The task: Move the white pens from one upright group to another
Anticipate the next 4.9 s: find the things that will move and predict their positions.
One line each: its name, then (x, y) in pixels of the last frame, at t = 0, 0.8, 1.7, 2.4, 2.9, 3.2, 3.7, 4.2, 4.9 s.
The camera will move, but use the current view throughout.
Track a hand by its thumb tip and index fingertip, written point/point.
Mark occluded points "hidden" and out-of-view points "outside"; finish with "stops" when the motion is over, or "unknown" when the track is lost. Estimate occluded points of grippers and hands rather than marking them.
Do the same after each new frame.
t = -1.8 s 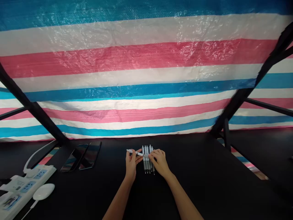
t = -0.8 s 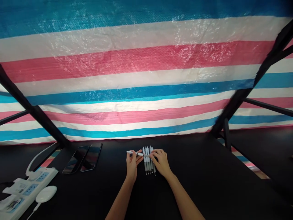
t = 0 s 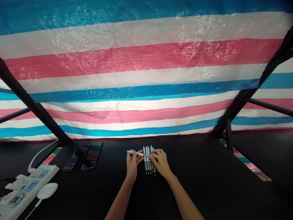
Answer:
white pen with grey grip: (140, 154) (141, 152) (134, 151) (136, 152) (141, 153) stops
left hand: (136, 150)/(135, 151) (144, 153)/(141, 150) (134, 149)/(133, 150) (137, 149)/(136, 150) (143, 152)/(140, 152) stops
right hand: (151, 155)/(150, 160) (152, 153)/(150, 156) (155, 151)/(154, 153) (155, 151)/(154, 153) (151, 155)/(150, 154) stops

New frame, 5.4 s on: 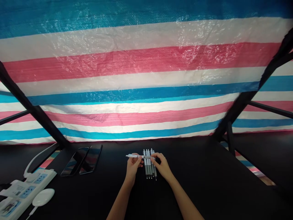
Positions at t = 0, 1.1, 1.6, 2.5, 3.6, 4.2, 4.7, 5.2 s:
white pen with grey grip: (140, 156) (141, 157) (141, 158) (143, 162) (142, 165) (141, 165) (134, 162) (133, 163)
left hand: (142, 155)/(139, 156) (144, 157)/(141, 157) (145, 158)/(142, 158) (144, 158)/(136, 146) (143, 160)/(138, 146) (142, 159)/(136, 146) (136, 158)/(134, 150) (136, 158)/(136, 154)
right hand: (151, 157)/(150, 158) (152, 156)/(152, 163) (152, 155)/(155, 168) (155, 153)/(154, 161) stops

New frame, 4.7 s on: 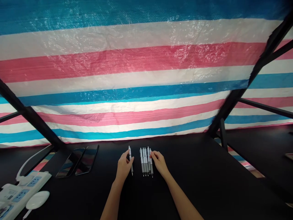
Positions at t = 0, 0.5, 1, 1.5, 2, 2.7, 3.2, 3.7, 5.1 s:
white pen with grey grip: (142, 162) (142, 162) (142, 162) (142, 162) (139, 162) (136, 154) stops
left hand: (132, 156)/(130, 149) (132, 156)/(133, 153) (132, 156)/(133, 153) (142, 162)/(144, 160) (141, 163)/(142, 164) (140, 157)/(133, 157) (133, 153)/(132, 149) (133, 152)/(131, 154) (132, 154)/(131, 155)
right hand: (151, 151)/(150, 159) (151, 151)/(150, 159) (152, 151)/(151, 159) (152, 151)/(150, 159) (151, 151)/(150, 159) (144, 160)/(142, 155) (146, 157)/(144, 159) (145, 158)/(143, 160) (149, 154)/(147, 158)

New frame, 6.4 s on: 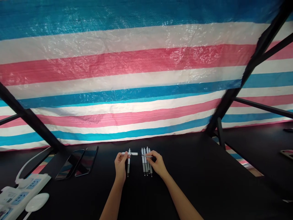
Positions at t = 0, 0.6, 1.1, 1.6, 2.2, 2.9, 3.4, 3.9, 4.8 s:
left hand: (128, 151)/(126, 156) (124, 150)/(123, 156) (126, 151)/(125, 155) (135, 155)/(129, 160) (134, 154)/(129, 160) (135, 156)/(130, 160) (134, 155)/(130, 159) stops
right hand: (148, 157)/(146, 156) (150, 152)/(149, 152) (150, 153)/(149, 152) (149, 154)/(147, 153) (148, 154)/(147, 154) (148, 153)/(147, 159) (149, 153)/(148, 158) (150, 151)/(149, 159) (148, 153)/(147, 156)

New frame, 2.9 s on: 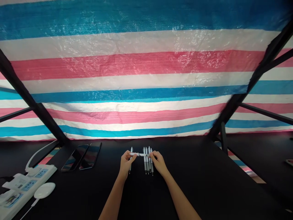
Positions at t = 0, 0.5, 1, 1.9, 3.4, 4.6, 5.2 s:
white pen with grey grip: (141, 155) (140, 154) (140, 153) (140, 154) (128, 159) (130, 167) (129, 167)
left hand: (137, 154)/(132, 158) (136, 154)/(132, 157) (135, 153)/(130, 156) (135, 152)/(131, 155) (125, 148)/(126, 146) (127, 148)/(127, 157) (127, 149)/(125, 157)

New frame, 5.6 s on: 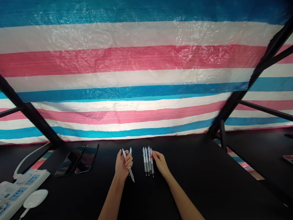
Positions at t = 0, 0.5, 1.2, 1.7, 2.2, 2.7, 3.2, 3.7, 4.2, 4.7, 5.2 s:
white pen with grey grip: (128, 166) (130, 159) (133, 154) stops
white pen with grey grip: (145, 161) (145, 161) (145, 161) (145, 161) (145, 160) (149, 149) (144, 157) (145, 158) (143, 158) (141, 154) (143, 155)
left hand: (124, 150)/(126, 153) (131, 150)/(128, 148) (131, 158)/(134, 150) (132, 157)/(134, 151) (134, 157)/(133, 150) (132, 153)/(129, 144) (135, 155)/(137, 154) (135, 155)/(137, 156) (133, 154)/(135, 155) (131, 152)/(134, 158) (133, 153)/(135, 155)
right hand: (152, 150)/(151, 159) (152, 150)/(150, 159) (148, 155)/(150, 161) (145, 162)/(147, 162) (146, 162)/(147, 163) (153, 151)/(150, 153) (151, 153)/(149, 163) (151, 154)/(152, 166) (150, 155)/(149, 163) (154, 151)/(150, 152) (155, 150)/(151, 148)

